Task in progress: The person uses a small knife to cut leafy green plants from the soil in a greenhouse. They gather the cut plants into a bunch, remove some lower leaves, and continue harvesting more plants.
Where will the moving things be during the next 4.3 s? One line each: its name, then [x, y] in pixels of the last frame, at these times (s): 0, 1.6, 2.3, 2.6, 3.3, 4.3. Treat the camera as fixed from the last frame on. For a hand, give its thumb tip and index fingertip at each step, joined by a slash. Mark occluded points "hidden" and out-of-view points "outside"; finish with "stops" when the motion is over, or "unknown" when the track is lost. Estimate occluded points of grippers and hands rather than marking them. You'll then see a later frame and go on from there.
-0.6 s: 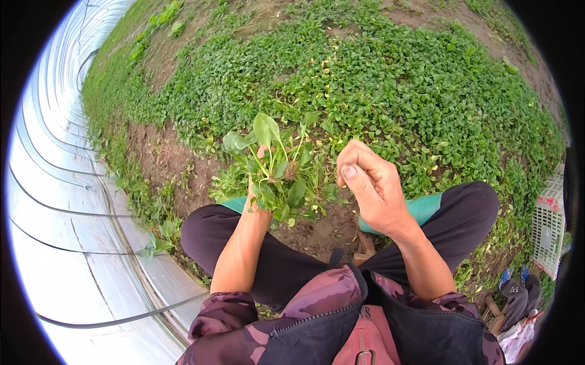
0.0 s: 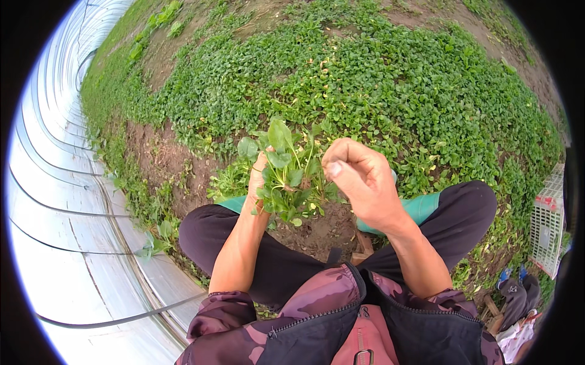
bunch of leafy greens: [285, 175] [287, 166] [296, 173] [304, 178] [323, 177] [351, 165]
left hand: [262, 146]/[289, 144] [259, 136]/[281, 132] [274, 156]/[294, 148] [279, 148]/[300, 142] [329, 172]/[329, 160] [318, 157]/[321, 151]
right hand: [323, 168]/[324, 171] [350, 170]/[364, 173] [334, 155]/[332, 139] [340, 148]/[330, 146] [341, 150]/[338, 127] [365, 151]/[354, 140]

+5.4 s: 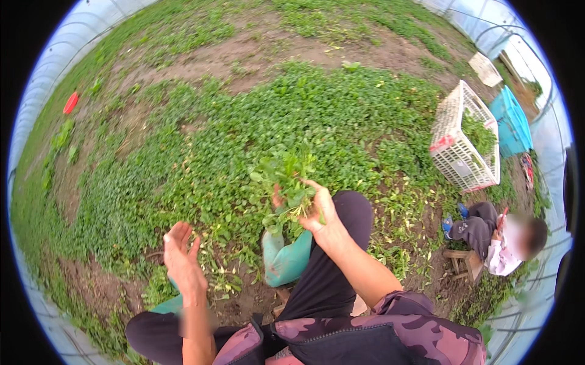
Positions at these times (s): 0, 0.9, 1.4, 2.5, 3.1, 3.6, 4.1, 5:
small green plant: hidden [247, 260] [247, 260] [241, 255] [213, 265] [213, 279] [212, 279] [231, 264]
left hand: [163, 235]/[178, 222] [179, 281]/[184, 279] [181, 290]/[187, 287] [196, 282]/[202, 279] [203, 270]/[214, 264] [210, 269]/[210, 259] [209, 272]/[203, 257] [231, 271]/[224, 251]
right hand: [302, 178]/[287, 174] [248, 248]/[240, 246] [240, 243]/[242, 243] [247, 252]/[248, 246] [216, 268]/[209, 261] [220, 261]/[217, 250] [219, 269]/[216, 261] [234, 265]/[235, 266]

